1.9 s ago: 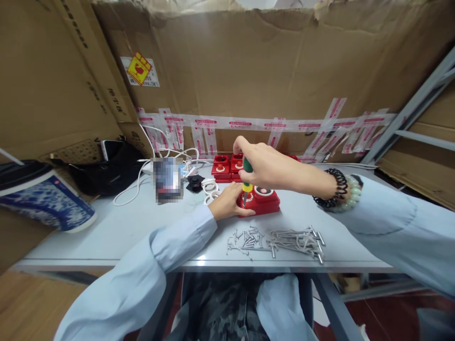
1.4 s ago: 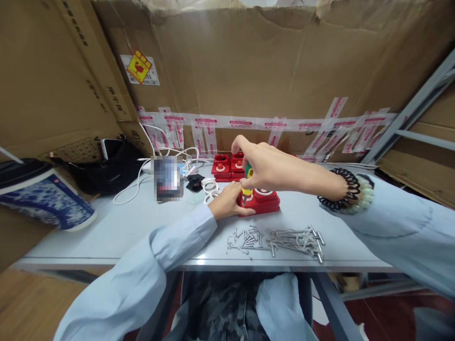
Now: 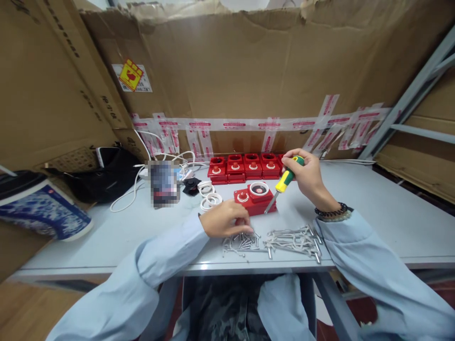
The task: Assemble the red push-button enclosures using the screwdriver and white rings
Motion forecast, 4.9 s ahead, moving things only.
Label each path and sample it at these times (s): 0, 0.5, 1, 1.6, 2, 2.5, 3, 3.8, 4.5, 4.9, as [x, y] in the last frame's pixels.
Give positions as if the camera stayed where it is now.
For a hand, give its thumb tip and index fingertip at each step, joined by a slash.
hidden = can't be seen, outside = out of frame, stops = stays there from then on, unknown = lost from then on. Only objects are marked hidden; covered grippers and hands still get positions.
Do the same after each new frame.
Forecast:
green and yellow screwdriver: [284, 181] [284, 180] [255, 175] [247, 176] [240, 177] stops
left hand: [253, 232]/[246, 229] [241, 218]/[244, 184] [251, 219]/[247, 191] [250, 219]/[247, 192] [260, 222]/[251, 201] stops
right hand: [282, 159]/[286, 158] [283, 158]/[288, 158] [254, 156]/[256, 157] [242, 160]/[247, 163] [226, 162]/[241, 163] [238, 166]/[248, 162] [234, 164]/[242, 161] [239, 171]/[230, 157] [237, 169]/[234, 158] [244, 173]/[231, 157]

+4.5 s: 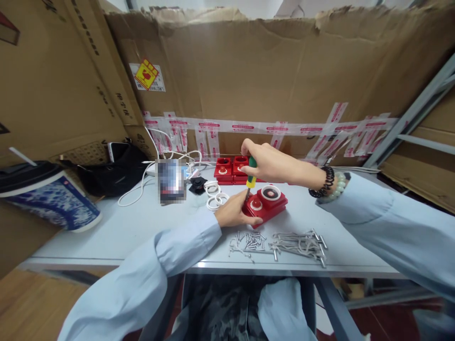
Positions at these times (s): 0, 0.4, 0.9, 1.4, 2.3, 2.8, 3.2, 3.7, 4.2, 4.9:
green and yellow screwdriver: [252, 176] [251, 177] [251, 176] [251, 175] [256, 169] [296, 164] [297, 166] [319, 170] [300, 179] [298, 181]
red enclosure cover with push button: [264, 201] [265, 201] [265, 200] [265, 200] [265, 200] [264, 200] [264, 200] [264, 200] [265, 199] [270, 188]
white plastic ring: [271, 192] [271, 192] [270, 192] [271, 192] [271, 191] [271, 192] [271, 192] [271, 192] [271, 191] [278, 180]
left hand: [263, 221]/[256, 201] [263, 222]/[255, 201] [262, 222]/[256, 201] [262, 221]/[256, 201] [264, 222]/[257, 199] [247, 200]/[248, 199] [246, 191]/[243, 194] [254, 230]/[247, 225] [265, 221]/[259, 187] [266, 207]/[262, 179]
right hand: [246, 170]/[244, 159] [253, 175]/[242, 158] [252, 172]/[248, 162] [249, 175]/[244, 160] [258, 170]/[257, 151] [299, 155]/[309, 149] [301, 157]/[310, 152] [322, 147]/[326, 154] [281, 187]/[279, 175] [284, 198]/[278, 175]

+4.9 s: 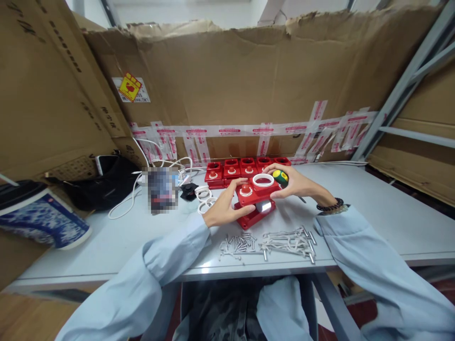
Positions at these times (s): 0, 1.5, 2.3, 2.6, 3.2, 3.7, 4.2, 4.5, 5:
green and yellow screwdriver: [283, 180] [295, 168] [294, 169] [294, 169] [294, 169] [294, 169] [281, 176] [271, 190] [283, 205]
red enclosure cover with push button: [257, 189] [271, 170] [271, 170] [270, 170] [271, 170] [270, 169] [253, 176] [248, 189] [259, 208]
white plastic ring: [263, 180] [277, 163] [276, 163] [276, 163] [276, 164] [275, 164] [260, 171] [245, 188] [247, 214]
left hand: [254, 208]/[249, 181] [194, 202]/[195, 197] [188, 187]/[188, 187] [216, 190]/[217, 188] [268, 210]/[270, 212] [194, 201]/[195, 204] [227, 196]/[229, 175] [247, 204]/[250, 174] [246, 207]/[261, 201]
right hand: [271, 197]/[264, 176] [277, 176]/[280, 162] [275, 178]/[279, 164] [275, 178]/[279, 163] [276, 178]/[280, 163] [275, 178]/[279, 163] [262, 189]/[266, 162] [254, 205]/[254, 173] [255, 192]/[251, 197]

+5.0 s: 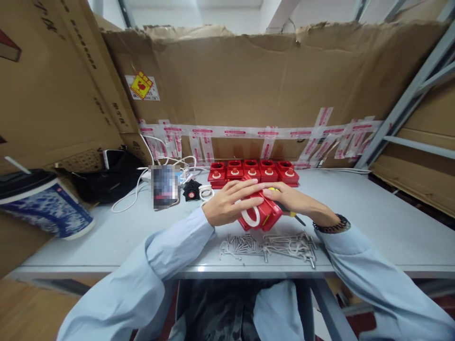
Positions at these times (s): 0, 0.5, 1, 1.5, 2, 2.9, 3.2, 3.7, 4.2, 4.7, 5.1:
green and yellow screwdriver: [286, 207] [286, 202] [283, 204] [270, 199] [279, 190] [280, 191] [275, 196] [266, 209] [279, 193] [284, 190] [297, 191]
red enclosure cover with push button: [262, 208] [264, 192] [265, 191] [251, 195] [261, 183] [261, 182] [255, 190] [247, 208] [261, 186] [266, 177] [284, 167]
white plastic ring: [250, 214] [254, 199] [252, 195] [239, 191] [247, 185] [247, 189] [243, 190] [235, 200] [246, 190] [238, 187] [226, 198]
left hand: [249, 208]/[264, 201] [259, 218]/[259, 186] [258, 212]/[256, 183] [244, 177]/[246, 191] [247, 198]/[250, 179] [247, 203]/[248, 178] [245, 192]/[243, 189] unknown
right hand: [259, 192]/[254, 198] [264, 183]/[269, 193] [266, 181]/[272, 199] [257, 204]/[254, 173] [256, 204]/[265, 165] [257, 207]/[264, 165] [256, 209]/[257, 172] [256, 209]/[244, 192] [257, 207]/[264, 167] [261, 197]/[272, 159] [283, 164]/[282, 158]

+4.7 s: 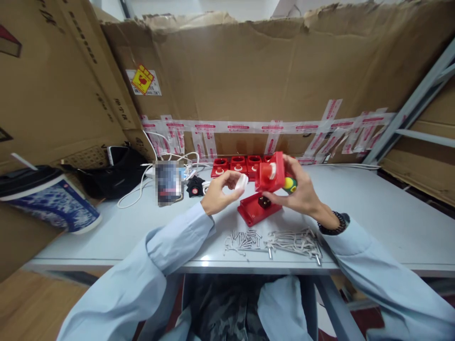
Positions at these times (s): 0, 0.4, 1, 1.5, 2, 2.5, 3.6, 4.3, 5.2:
green and yellow screwdriver: [291, 186] [304, 187] [288, 191] [278, 196] [290, 190] [293, 205] [285, 200] stops
red enclosure cover with push button: [271, 172] [289, 162] [271, 186] [267, 204] [252, 190] [251, 191] [264, 183] [273, 179] [268, 188]
white plastic ring: [242, 183] [230, 194] hidden hidden hidden hidden [233, 195] [227, 192] [255, 185]
left hand: [244, 188]/[243, 178] [234, 202]/[234, 190] [254, 209]/[260, 181] [249, 201]/[262, 190] [250, 204]/[243, 181] [250, 204]/[242, 185] [249, 199]/[250, 178] [231, 200]/[234, 185] [255, 200]/[257, 172]
right hand: [266, 194]/[277, 154] [289, 160]/[287, 154] [268, 185]/[260, 171] [262, 200]/[252, 188] [288, 197]/[289, 196] [285, 206]/[277, 190] [265, 196]/[264, 171] [272, 181]/[274, 166] [264, 206]/[273, 170]

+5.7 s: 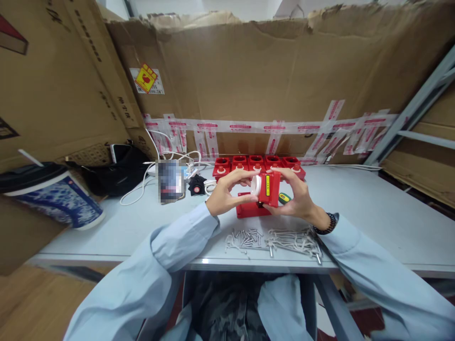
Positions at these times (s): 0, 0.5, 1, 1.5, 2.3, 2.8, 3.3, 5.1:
red enclosure cover with push button: [269, 188] [271, 188] [269, 187] [268, 187] [284, 205] [268, 194] [274, 202] [279, 203]
white plastic ring: [256, 186] [257, 188] [257, 187] [255, 185] [267, 198] [257, 184] [258, 191] [260, 195]
left hand: [258, 200]/[260, 172] [258, 202]/[264, 180] [257, 198]/[260, 176] [255, 197]/[257, 175] [254, 204]/[269, 203] [257, 197]/[259, 171] [260, 208]/[262, 180] [259, 211]/[264, 182]
right hand: [264, 206]/[273, 169] [265, 207]/[274, 169] [264, 207]/[274, 170] [264, 207]/[273, 169] [273, 179]/[264, 192] [268, 189]/[265, 179] [271, 181]/[262, 194] [275, 184]/[255, 192]

